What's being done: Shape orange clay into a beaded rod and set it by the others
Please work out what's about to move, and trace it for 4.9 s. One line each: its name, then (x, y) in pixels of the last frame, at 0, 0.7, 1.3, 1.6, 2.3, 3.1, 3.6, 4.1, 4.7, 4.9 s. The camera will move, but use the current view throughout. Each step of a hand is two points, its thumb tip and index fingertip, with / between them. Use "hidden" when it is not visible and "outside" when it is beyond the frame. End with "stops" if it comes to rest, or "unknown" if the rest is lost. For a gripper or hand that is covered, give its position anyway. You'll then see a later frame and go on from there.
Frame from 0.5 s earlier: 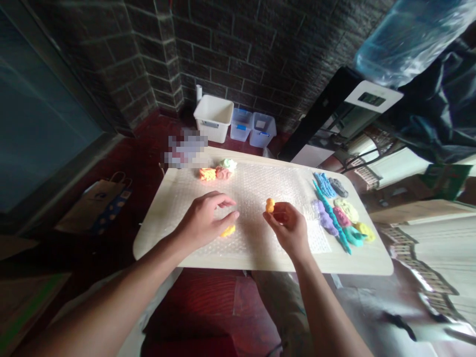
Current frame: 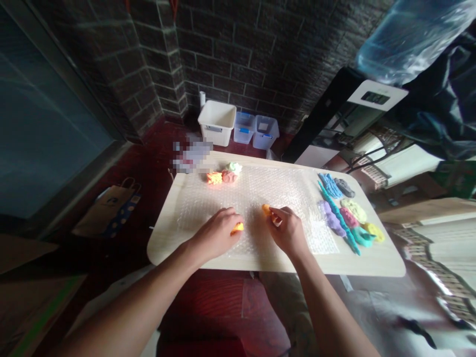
orange clay lump: (238, 227) (251, 226) (252, 218) (249, 216) (252, 216) (248, 216) (249, 220) (250, 217) (247, 216) (245, 217)
left hand: (239, 229)/(244, 230) (255, 203)/(258, 210) (262, 222)/(262, 223) (262, 215)/(260, 222) (263, 217)/(259, 221) (261, 216)/(259, 224) (263, 222)/(259, 229) (263, 219)/(257, 223) (263, 217)/(256, 222) (263, 219)/(254, 222)
right hand: (271, 216)/(266, 212) (251, 234)/(247, 219) (256, 225)/(255, 219) (257, 226)/(254, 212) (258, 225)/(259, 219) (256, 227)/(254, 220) (253, 231)/(255, 226) (254, 227)/(256, 223) stops

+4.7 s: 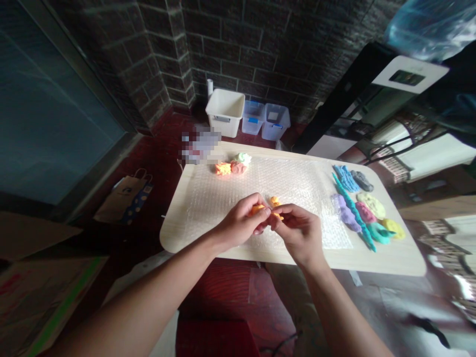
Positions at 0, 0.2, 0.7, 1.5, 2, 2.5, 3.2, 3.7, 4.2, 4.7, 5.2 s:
orange clay lump: (259, 208) (256, 209) (241, 201) (239, 203) (238, 205) (238, 205) (238, 205) (239, 199) (249, 203) (260, 207) (270, 216)
left hand: (275, 210)/(267, 214) (274, 212)/(264, 215) (246, 202)/(247, 202) (255, 198)/(259, 191) (286, 213)/(288, 217) unknown
right hand: (266, 219)/(270, 217) (266, 219)/(269, 218) (282, 205)/(281, 201) (281, 199)/(276, 203) (313, 192)/(296, 195) (282, 223)/(273, 193) (276, 208)/(269, 204) (247, 210)/(239, 198) (247, 209)/(246, 202) (260, 215)/(259, 203) (275, 218)/(273, 210)

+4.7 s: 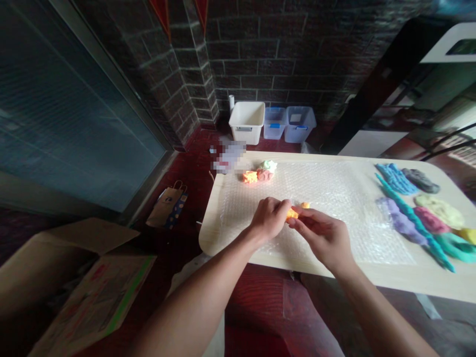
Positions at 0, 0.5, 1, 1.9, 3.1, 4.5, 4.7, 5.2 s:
orange clay lump: (292, 213) (302, 222) (295, 214) (287, 214) hidden (291, 208) stops
small orange clay bit: hidden hidden hidden (314, 219) (293, 222) hidden hidden hidden
left hand: (289, 200)/(286, 224) (302, 209)/(298, 231) (308, 218)/(301, 231) (295, 218)/(284, 225) (301, 206)/(283, 213) (261, 175)/(263, 200) (276, 177)/(280, 187) (256, 169)/(269, 185)
right hand: (292, 221)/(290, 210) (309, 225)/(306, 216) (303, 224)/(302, 220) (313, 218)/(312, 219) (295, 223)/(290, 223) (339, 210)/(328, 206) (333, 211)/(325, 208) (276, 161)/(274, 158)

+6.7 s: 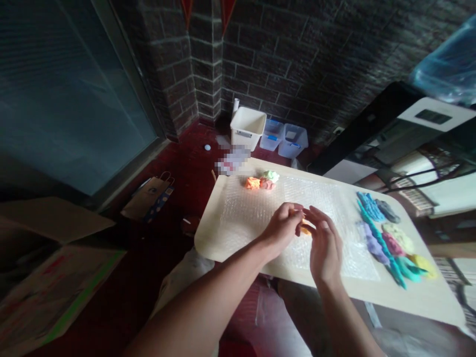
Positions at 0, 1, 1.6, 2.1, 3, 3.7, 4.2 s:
small orange clay bit: hidden (367, 248) (328, 240) (317, 233) (299, 221) (309, 225) (318, 231)
left hand: (303, 215)/(302, 210) (289, 201)/(294, 206) (301, 217)/(303, 227) (282, 197)/(289, 220) (294, 210)/(294, 225) (299, 213)/(298, 226) (310, 205)/(302, 229)
right hand: (321, 222)/(309, 211) (376, 223)/(359, 241) (343, 219)/(314, 221) (298, 236)/(289, 217) (324, 228)/(312, 220) (310, 232)/(306, 220) (314, 232)/(306, 223)

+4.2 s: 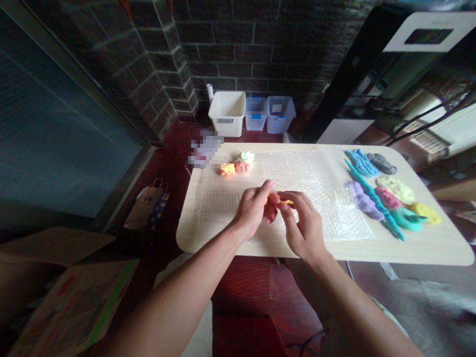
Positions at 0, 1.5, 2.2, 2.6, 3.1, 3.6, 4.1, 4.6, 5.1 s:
small orange clay bit: (286, 202) (281, 199) (283, 198) hidden hidden hidden hidden hidden (322, 199)
left hand: (273, 177)/(272, 204) (274, 192)/(274, 196) (295, 204)/(292, 194) (299, 210)/(295, 210) (284, 196)/(292, 208) (285, 199)/(290, 209) (284, 199)/(290, 210) (292, 199)/(291, 204) (265, 184)/(275, 193)
right hand: (282, 205)/(275, 197) (283, 205)/(277, 194) (286, 205)/(285, 197) (286, 209)/(275, 195) (331, 184)/(324, 217) (296, 194)/(289, 193) (298, 197)/(294, 207) (281, 211)/(279, 192) (317, 192)/(314, 196)

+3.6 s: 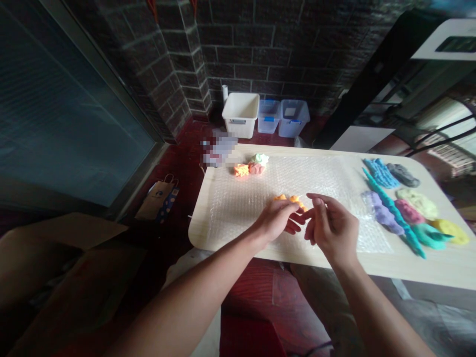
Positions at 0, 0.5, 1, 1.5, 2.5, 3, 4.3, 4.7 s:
left hand: (300, 204)/(305, 214) (300, 205)/(305, 216) (309, 205)/(307, 209) (282, 188)/(291, 197) (276, 211)/(280, 221) (241, 245)/(245, 253) (288, 239)/(284, 246) (273, 206)/(273, 217)
right hand: (314, 200)/(305, 198) (315, 203)/(310, 213) (296, 216)/(295, 197) (335, 199)/(331, 203) (340, 202)/(331, 215) (342, 230)/(336, 249) (310, 208)/(315, 206) (320, 176)/(320, 204)

